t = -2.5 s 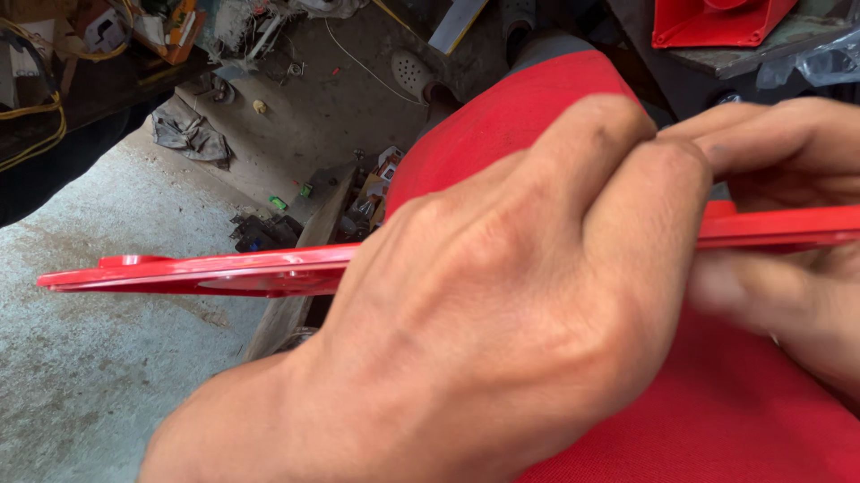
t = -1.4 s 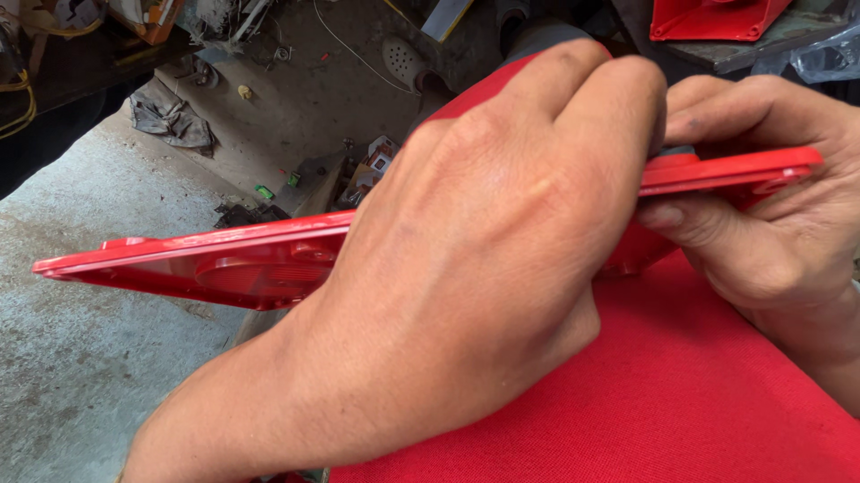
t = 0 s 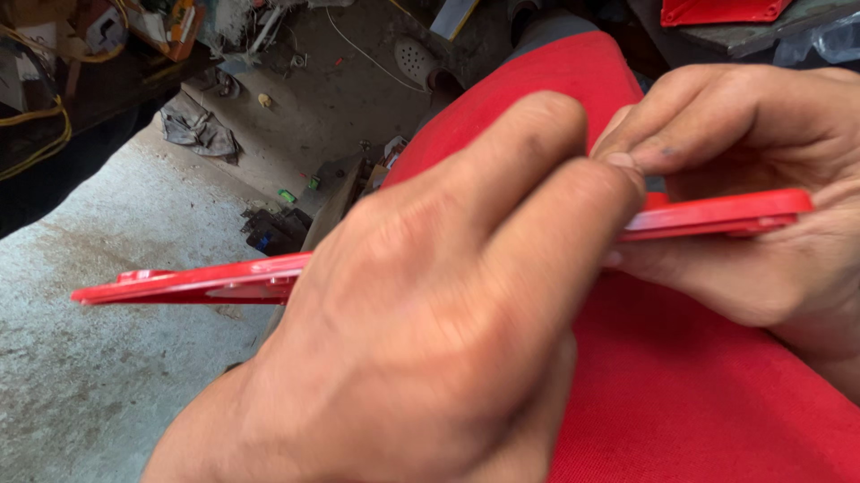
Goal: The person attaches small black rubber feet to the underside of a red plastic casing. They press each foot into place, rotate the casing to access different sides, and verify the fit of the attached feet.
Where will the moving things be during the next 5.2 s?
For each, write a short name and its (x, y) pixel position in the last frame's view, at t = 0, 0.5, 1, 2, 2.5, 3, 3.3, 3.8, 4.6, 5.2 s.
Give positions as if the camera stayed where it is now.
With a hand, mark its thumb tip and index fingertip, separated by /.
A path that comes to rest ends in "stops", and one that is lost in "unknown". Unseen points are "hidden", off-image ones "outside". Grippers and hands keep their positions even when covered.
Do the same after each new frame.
red plastic casing panel: (296, 276) (448, 277) (428, 272) (442, 232) (415, 223) (378, 220) (488, 234) (485, 307) (399, 368) (236, 327)
black rubber foot: (650, 182) (639, 329) (622, 333) (617, 339) (599, 313) (564, 233) (560, 180) (541, 211) (504, 185) hidden
left hand: (513, 302)/(573, 219) (614, 322)/(607, 308) (591, 304)/(571, 333) (549, 326)/(584, 330) (532, 289)/(519, 318) (501, 267)/(509, 225) (466, 218)/(494, 160) (464, 243)/(453, 197) (451, 203)/(426, 168) (504, 235)/(461, 148)
right hand: (596, 251)/(644, 176) (634, 407)/(628, 275) (710, 356)/(694, 312) (666, 373)/(671, 326) (663, 376)/(649, 319) (641, 281)/(631, 225) (595, 203)/(616, 154) (582, 207)/(587, 137) (548, 178)/(534, 128) (541, 197)/(551, 121)

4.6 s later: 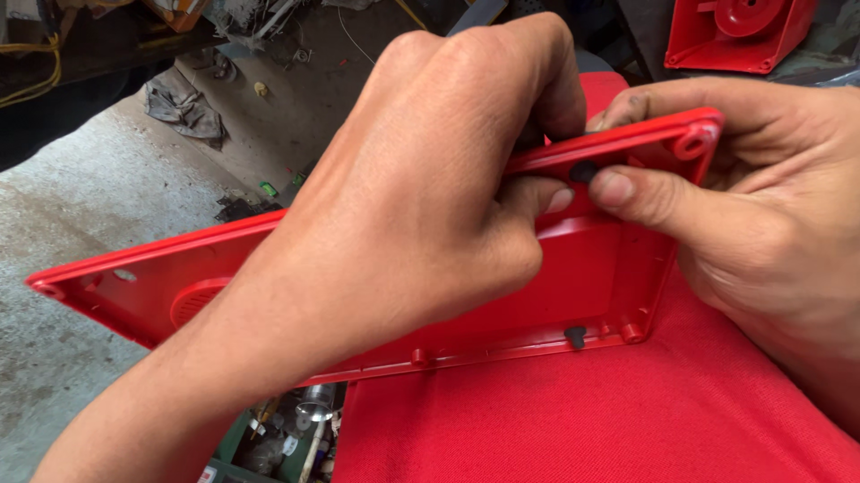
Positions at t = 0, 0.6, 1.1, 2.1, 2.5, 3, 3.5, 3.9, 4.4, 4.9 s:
red plastic casing panel: (450, 333) (288, 271) (279, 265) (289, 307) (292, 295) (306, 294) (306, 293) (310, 295) (308, 277) (308, 297)
black rubber foot: (582, 170) hidden hidden hidden hidden (587, 142) hidden hidden hidden hidden
left hand: (538, 176)/(538, 133) (587, 210)/(581, 117) (556, 232)/(569, 135) (591, 193)/(560, 130) (552, 234)/(550, 165) (567, 234)/(571, 160) (587, 223)/(569, 158) (592, 224)/(576, 153) (534, 249)/(562, 166) (619, 226)/(600, 188)
right hand: (610, 175)/(606, 129) (598, 194)/(616, 128) (609, 205)/(612, 128) (617, 222)/(649, 174) (623, 212)/(616, 149) (618, 221)/(623, 178) (678, 225)/(658, 144) (629, 232)/(649, 189) (596, 241)/(654, 163) (662, 261)/(689, 164)

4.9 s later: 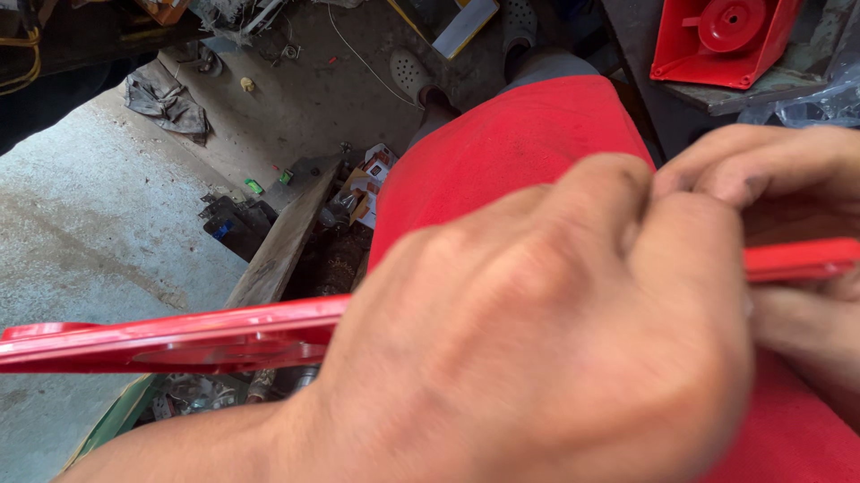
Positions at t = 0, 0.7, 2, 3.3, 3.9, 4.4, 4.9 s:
red plastic casing panel: (316, 326) (330, 285) (553, 298) (535, 272) (571, 289) (501, 279) (546, 283)
black rubber foot: hidden hidden hidden (595, 228) (589, 239) (584, 249) (609, 206)
left hand: (661, 269)/(639, 226) (602, 280)/(660, 212) (630, 230)/(658, 156) (632, 242)/(653, 145) (564, 265)/(647, 177) (585, 274)/(645, 168) (598, 204)/(635, 98)
right hand: (683, 289)/(716, 192) (679, 265)/(690, 199) (662, 240)/(660, 185) (653, 248)/(649, 184) (642, 271)/(639, 214) (641, 273)/(647, 196) (669, 243)/(672, 186)

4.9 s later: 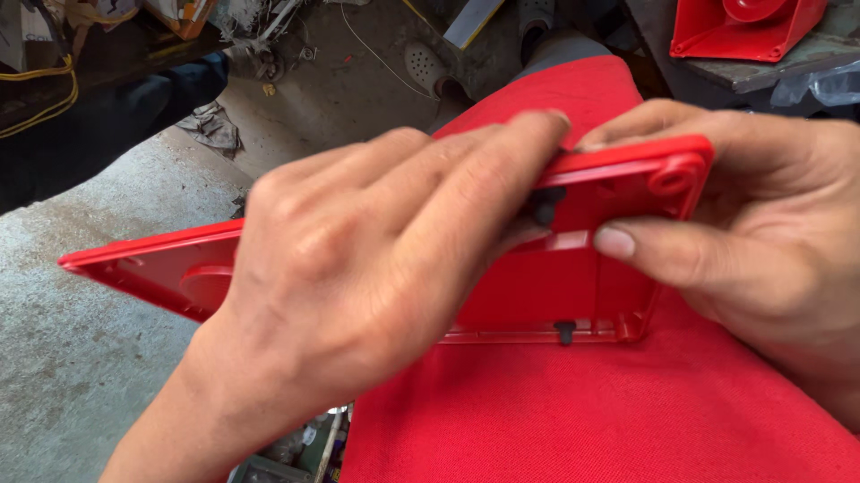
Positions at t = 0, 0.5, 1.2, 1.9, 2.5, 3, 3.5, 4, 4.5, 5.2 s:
red plastic casing panel: (484, 288) (367, 373) (345, 374) (326, 333) (378, 266) (333, 275) (349, 275) (162, 287) (165, 259) (407, 130)
black rubber foot: (544, 207) (530, 171) (516, 154) (505, 158) (481, 120) (460, 88) (508, 89) (537, 180) (531, 163) (567, 281)
left hand: (519, 208)/(529, 100) (445, 228)/(444, 176) (474, 215)/(445, 171) (471, 186)/(469, 123) (452, 142)/(441, 100) (426, 150)/(418, 86) (447, 154)/(447, 98) (462, 254)/(472, 137) (467, 225)/(452, 159) (466, 250)/(472, 224)
right hand: (626, 239)/(621, 179) (564, 204)/(558, 96) (526, 171)/(512, 132) (507, 172)/(497, 111) (467, 92)/(450, 34) (515, 60)/(463, 30) (555, 82)/(516, 54) (597, 233)/(552, 145) (576, 235)/(558, 125) (664, 322)/(650, 279)

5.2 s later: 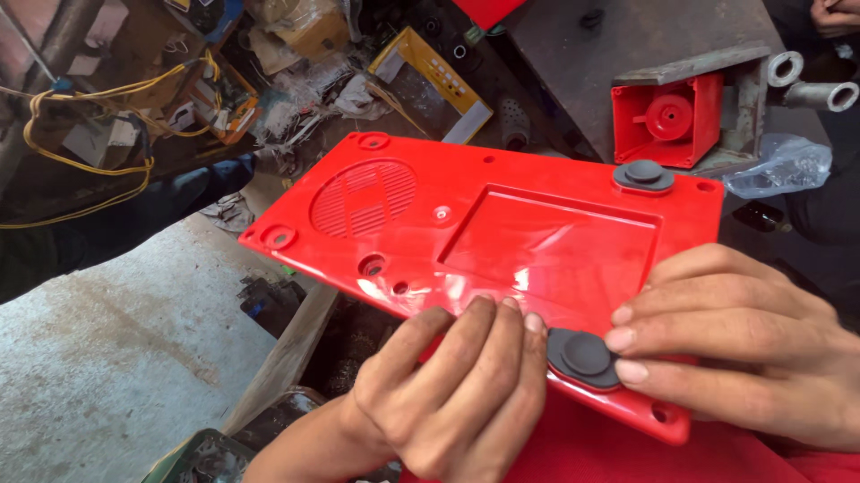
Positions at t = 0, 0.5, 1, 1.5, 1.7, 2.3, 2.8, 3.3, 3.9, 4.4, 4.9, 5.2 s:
red plastic casing panel: (477, 248) (500, 242) (496, 225) (437, 173) (462, 128) (553, 75) (622, 161) (627, 167) (665, 170) (682, 170) (644, 175) (635, 175)
black rubber foot: (583, 357) (589, 342) (589, 381) (578, 393) (587, 368) (511, 291) (520, 297) (525, 293) (485, 294) (482, 290) stops
left hand: (521, 332)/(527, 316) (520, 330)/(537, 304) (543, 360)/(519, 373) (528, 373)/(514, 385) (417, 305)/(312, 296) (519, 304)/(509, 242) (534, 316)/(530, 240) (538, 286)/(525, 233) (515, 308)/(502, 230) (508, 320)/(498, 220) (503, 310)/(494, 220) (500, 306)/(491, 219)
right hand: (647, 392)/(637, 359) (632, 377)/(619, 356) (653, 397)/(635, 401) (620, 365)/(631, 388) (632, 356)/(634, 376) (560, 312)/(580, 257) (551, 272)/(542, 252) (546, 278)/(544, 261) (559, 294)/(552, 267) (556, 295)/(517, 268) (501, 275)/(525, 271) (516, 269)/(527, 259)

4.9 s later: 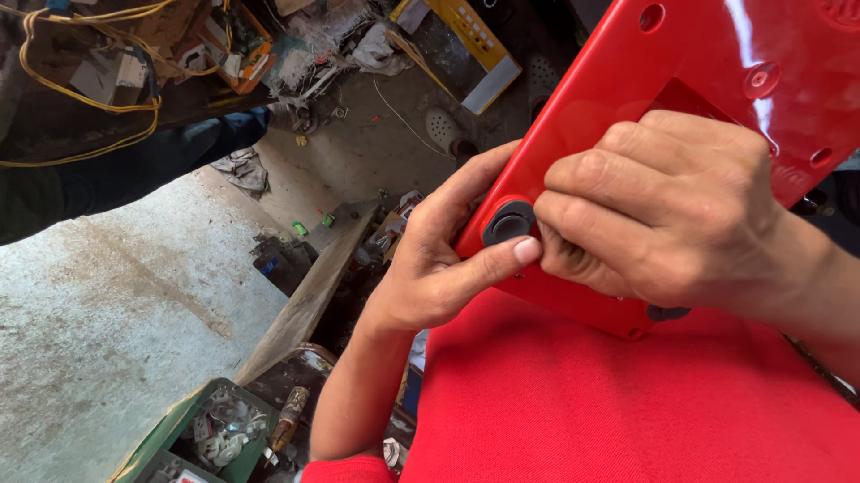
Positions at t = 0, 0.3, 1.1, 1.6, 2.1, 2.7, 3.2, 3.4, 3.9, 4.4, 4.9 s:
red plastic casing panel: (705, 94) (696, 95) (516, 93) (571, 90) (569, 74) (591, 54) (551, 19) (575, 23) (622, 31) (631, 44) (572, 69)
black rubber foot: (508, 225) (507, 226) (381, 217) (420, 212) (448, 199) (469, 175) (476, 205) (503, 231) (475, 212) (473, 205) (450, 190)
left hand: (534, 250)/(527, 158) (530, 248)/(523, 157) (326, 201)/(376, 148) (387, 177)/(429, 141) (447, 175)/(466, 147) (473, 145)/(505, 108) (506, 213)/(450, 121) (532, 244)/(472, 139) (499, 223)/(487, 175) (488, 221)/(486, 152) (437, 182)/(469, 146)
right hand: (535, 211)/(562, 204) (552, 203)/(566, 189) (701, 121)/(666, 83) (677, 150)/(642, 105) (631, 124)/(599, 99) (638, 106)/(609, 63) (711, 143)/(658, 54) (683, 164)/(643, 88) (690, 199)/(709, 90) (700, 237)/(729, 85) (773, 156)/(679, 69)

